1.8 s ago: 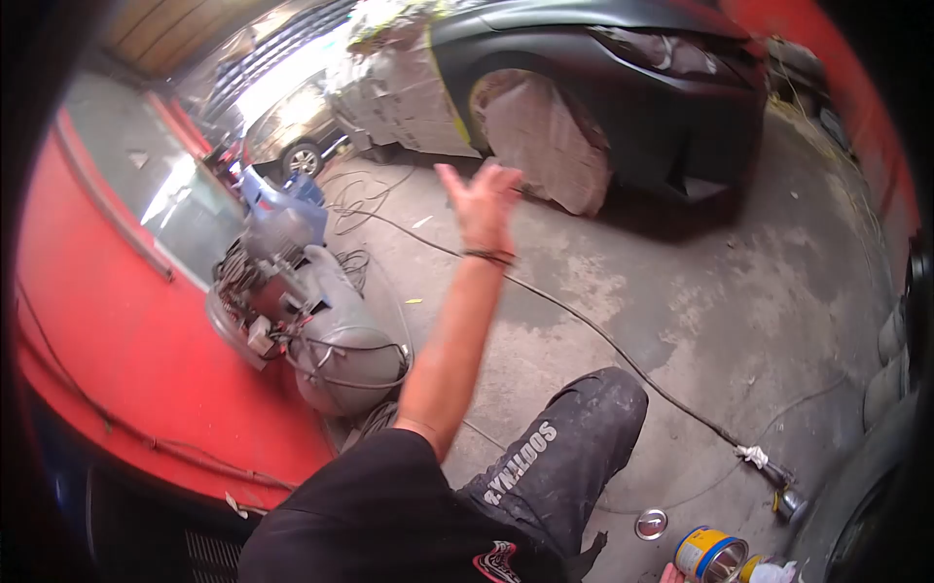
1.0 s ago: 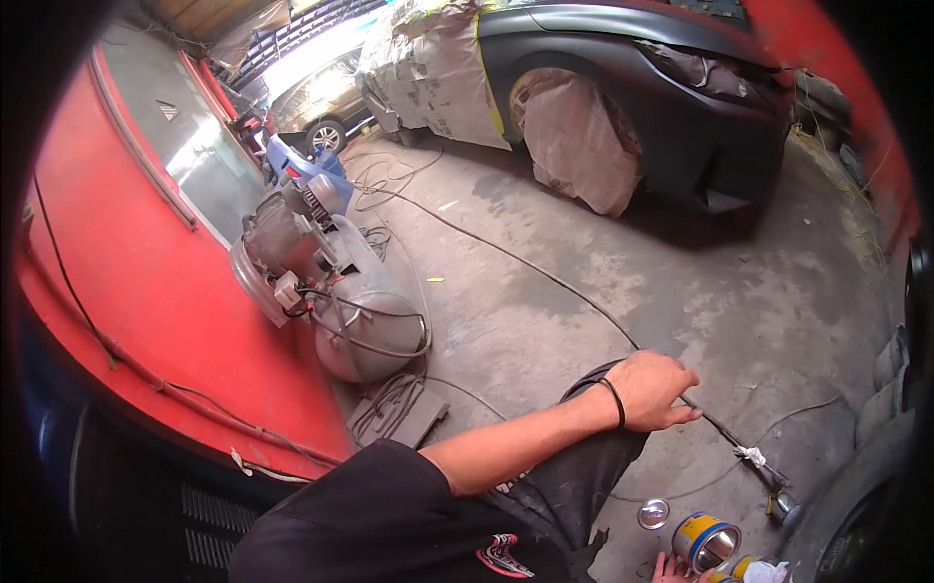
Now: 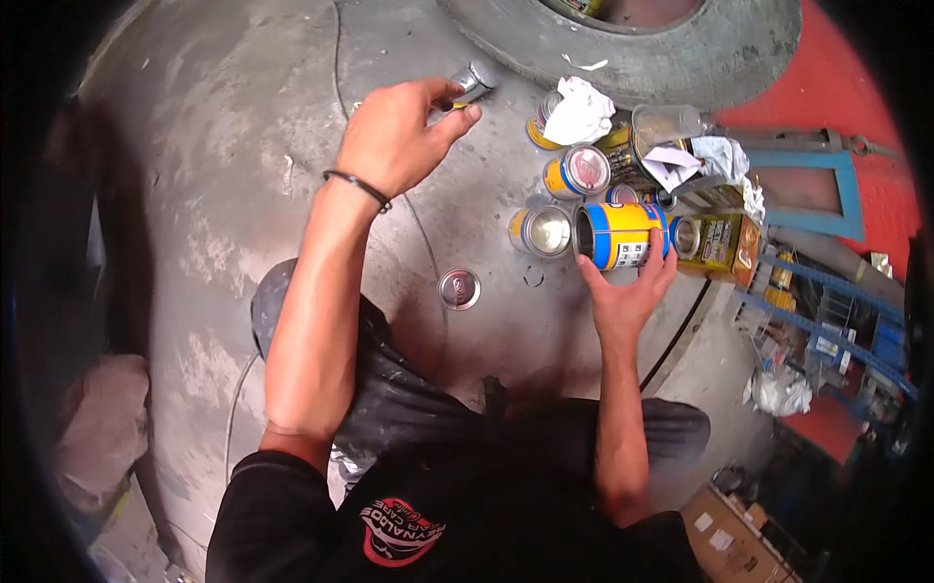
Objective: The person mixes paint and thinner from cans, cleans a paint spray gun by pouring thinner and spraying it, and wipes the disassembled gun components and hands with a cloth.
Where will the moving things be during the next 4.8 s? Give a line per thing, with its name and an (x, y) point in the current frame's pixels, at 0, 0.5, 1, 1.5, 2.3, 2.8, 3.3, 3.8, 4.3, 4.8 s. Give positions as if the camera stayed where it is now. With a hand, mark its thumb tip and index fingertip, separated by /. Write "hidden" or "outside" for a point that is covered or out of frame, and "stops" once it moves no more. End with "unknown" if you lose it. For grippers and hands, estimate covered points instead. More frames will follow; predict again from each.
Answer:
large yellow and blue paint can: (622, 236) (593, 232) (613, 258) (654, 270) stops
small yellow and blue can: (623, 197) (623, 197) (623, 197) (623, 197) (624, 204) (660, 240) (601, 294) (616, 270) (585, 256) (574, 245)
small metal can lid: (623, 194) (623, 194) (623, 194) (623, 194) (627, 200) (660, 235) (639, 202) (610, 165) (545, 87) (548, 97)
left hand: (474, 111)/(453, 93) (559, 122)/(545, 106) (546, 109)/(538, 91) (531, 147)/(525, 122) (538, 173)/(544, 129) (614, 243)/(659, 215) (573, 287)/(611, 281) (611, 200)/(622, 151) (578, 113)/(549, 59) (564, 125)/(549, 69)
right hand: (586, 259)/(660, 230) (551, 257)/(621, 232) (591, 263)/(644, 280) (675, 296)/(657, 292) (602, 206)/(640, 205) (617, 244)/(664, 227) (556, 304)/(598, 269) (582, 289)/(622, 259) (578, 283)/(605, 247) (573, 276)/(594, 237)

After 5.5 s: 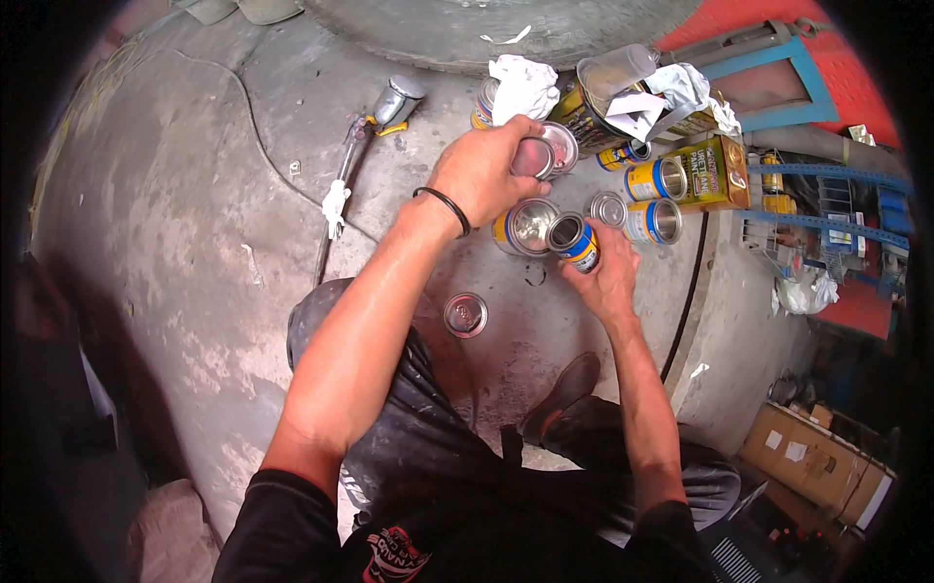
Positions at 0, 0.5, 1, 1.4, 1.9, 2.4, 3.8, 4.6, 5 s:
small yellow and blue can: (575, 242) (584, 244) (554, 236) (531, 232) (553, 241) (704, 276) (718, 261) (824, 293) (843, 305)
small metal can lid: (531, 157) (539, 147) (531, 145) (532, 145) (527, 151) (567, 147) (551, 146) stops
gold urethane thinner tin: (712, 172) (712, 172) (712, 172) (712, 172) (712, 172) (712, 172) (723, 175) (809, 257) (811, 263)
left hand: (542, 189)/(534, 134) (548, 179)/(542, 125) (547, 175)/(538, 119) (544, 175)/(535, 120) (538, 179)/(529, 129) (566, 165)/(566, 138) (643, 285)/(637, 228) (692, 250)/(708, 195) (701, 248)/(723, 193)
right hand: (568, 266)/(591, 220) (576, 272)/(591, 224) (572, 267)/(578, 215) (570, 261)/(577, 211) (561, 264)/(577, 220) (605, 286)/(633, 238) (716, 185)/(743, 194) (792, 295)/(839, 273) (789, 300)/(844, 277)

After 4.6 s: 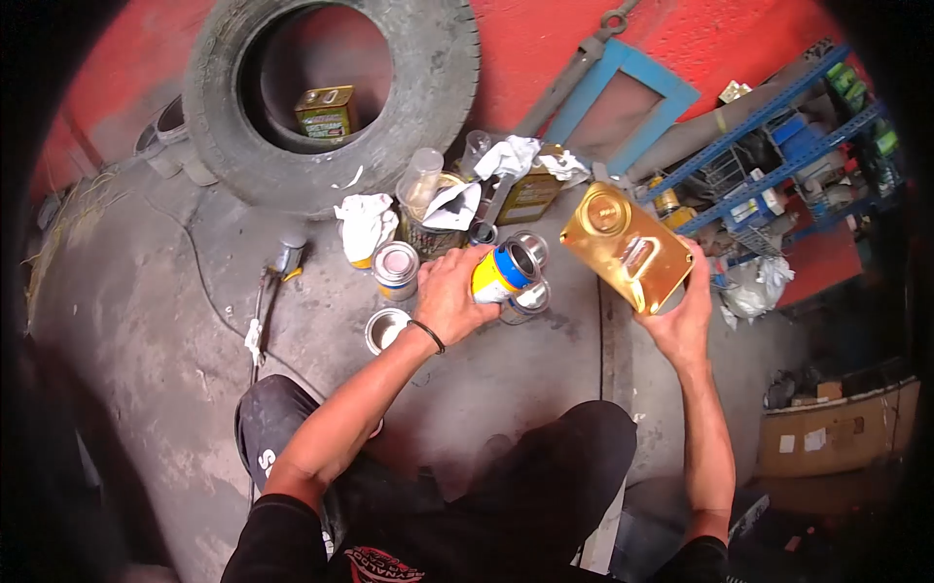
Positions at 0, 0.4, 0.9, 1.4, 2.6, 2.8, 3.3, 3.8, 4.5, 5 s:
small yellow and blue can: (504, 273) (498, 268) (499, 269) (515, 271) (483, 340) (434, 313) (443, 330) (481, 311) (412, 330) (394, 339)
gold urethane thinner tin: (629, 248) (605, 252) (617, 218) (629, 217) (608, 248) (585, 226) (575, 220) stops
left hand: (492, 308)/(488, 251) (491, 302)/(490, 242) (496, 304)/(491, 242) (511, 309)/(504, 250) (486, 367)/(472, 314) (448, 342)/(426, 296) (453, 355)/(429, 308) (485, 346)/(462, 294) (371, 429)/(373, 395) (376, 432)/(364, 392)
right hand: (636, 299)/(684, 240) (614, 305)/(651, 237) (624, 295)/(609, 234) (631, 295)/(609, 248) (610, 269)/(645, 251) (584, 243)/(618, 234) (575, 244)/(613, 232) (473, 339)/(485, 295) (431, 347)/(422, 307) (425, 350)/(409, 314)

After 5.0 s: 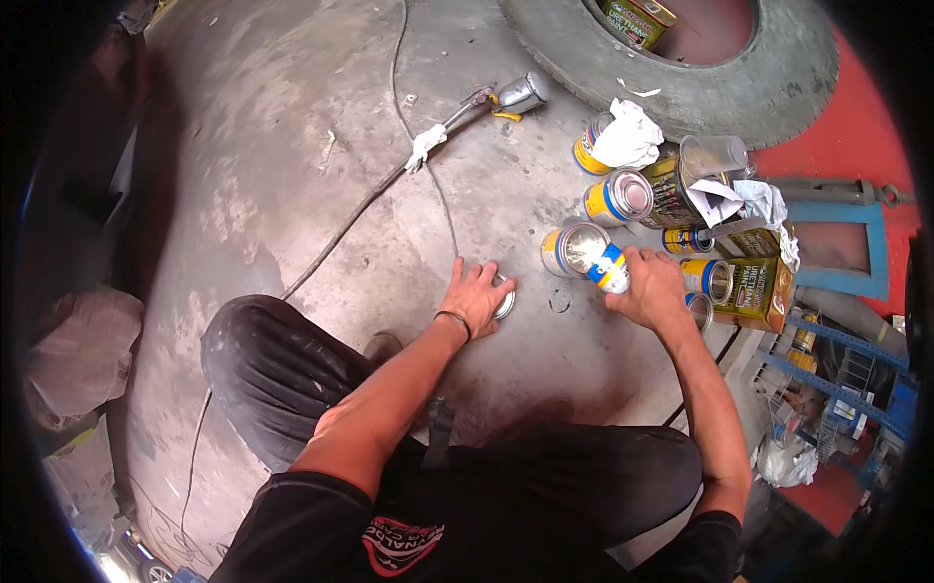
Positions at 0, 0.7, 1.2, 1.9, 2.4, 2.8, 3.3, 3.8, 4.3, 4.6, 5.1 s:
small yellow and blue can: (607, 268) (602, 256) (636, 295) (795, 338) (779, 332) (690, 262) (637, 245) stops
large metal can lid: (499, 297) (514, 252) (500, 317) (706, 322) (695, 316) stops
metal paint spray gun: (509, 98) (509, 98) (509, 98) (509, 98) (509, 98) (509, 98) (509, 98) (510, 97) (506, 84) (543, 118) (560, 151)
grey spray gun cup lid: (537, 86) (537, 86) (537, 86) (537, 86) (537, 86) (537, 86) (537, 86) (537, 86) (533, 72) (630, 99) (719, 177)
left hand: (491, 324)/(513, 280) (535, 272)/(507, 224) (525, 334)/(511, 292) (705, 348)/(730, 310) (694, 344)/(707, 312) (607, 361)/(616, 330) (521, 260)/(516, 225) (489, 115)/(474, 95) (482, 95)/(471, 90) (522, 121)/(503, 76) (530, 158)/(515, 109)
right hand: (616, 298)/(630, 256) (609, 286)/(624, 249) (643, 317)/(660, 274) (802, 350)/(818, 351) (784, 347)/(809, 342) (696, 283)/(729, 259) (637, 255)/(667, 232) (653, 285)/(697, 256) (674, 321)/(699, 282) (631, 164)/(666, 85) (734, 207)/(719, 130)

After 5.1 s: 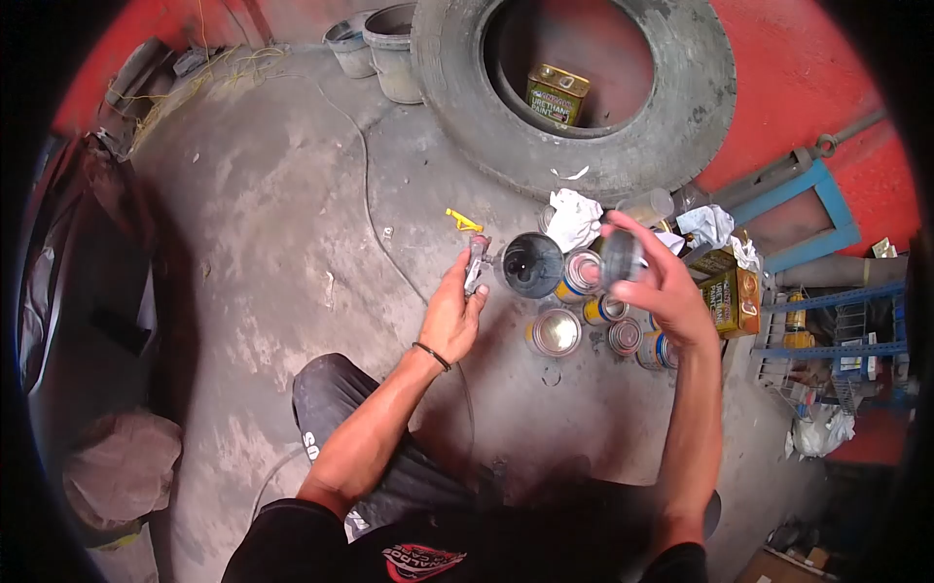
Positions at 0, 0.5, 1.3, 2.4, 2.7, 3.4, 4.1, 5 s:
gold urethane thinner tin: (733, 303) (733, 303) (726, 307) (825, 307) (743, 279) (582, 285) (579, 264) (664, 336)
metal paint spray gun: (511, 265) (468, 227) (399, 219) (496, 240) (518, 270) (511, 282) (525, 289) (575, 308)
grey spray gun cup lid: (619, 262) (558, 410) (561, 394) stops
left hand: (484, 288)/(465, 250) (450, 257)/(437, 243) (408, 255)/(375, 235) (466, 278)/(447, 243) (469, 301)/(465, 259) (454, 311)/(453, 271) (469, 315)/(470, 282) (520, 330)/(525, 286)
right hand: (620, 294)/(610, 226) (575, 395)/(559, 393) (727, 335)/(756, 334) (826, 346)/(860, 332) (736, 354)/(794, 303) (627, 347)/(624, 265) (642, 336)/(596, 268) (696, 393)/(748, 320)

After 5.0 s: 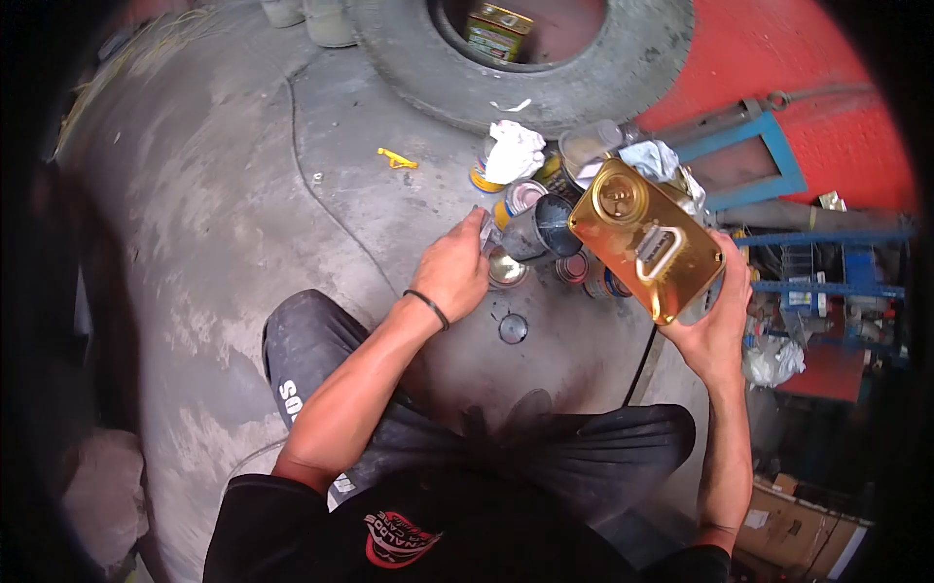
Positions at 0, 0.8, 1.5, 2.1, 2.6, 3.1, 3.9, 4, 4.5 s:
gold urethane thinner tin: (647, 242) (699, 260) (671, 251) stops
metal paint spray gun: (528, 233) (424, 191) (390, 162) (365, 166) (385, 153) (388, 135) (410, 202) (411, 208) (437, 219)
left hand: (477, 256)/(478, 210) (409, 238)/(397, 199) (378, 203)/(350, 175) (364, 205)/(349, 187) (321, 213)/(330, 206) (397, 254)/(414, 247) (405, 255)/(393, 252) (404, 265)/(391, 258) (403, 281)/(399, 270)
right hand: (667, 308)/(718, 235) (687, 281)/(712, 279) (654, 289)/(664, 287) (356, 266)/(374, 215) (349, 206)/(349, 213) (380, 179)/(367, 209) (388, 260)/(393, 259) (384, 262)/(393, 260) (387, 266)/(407, 272)

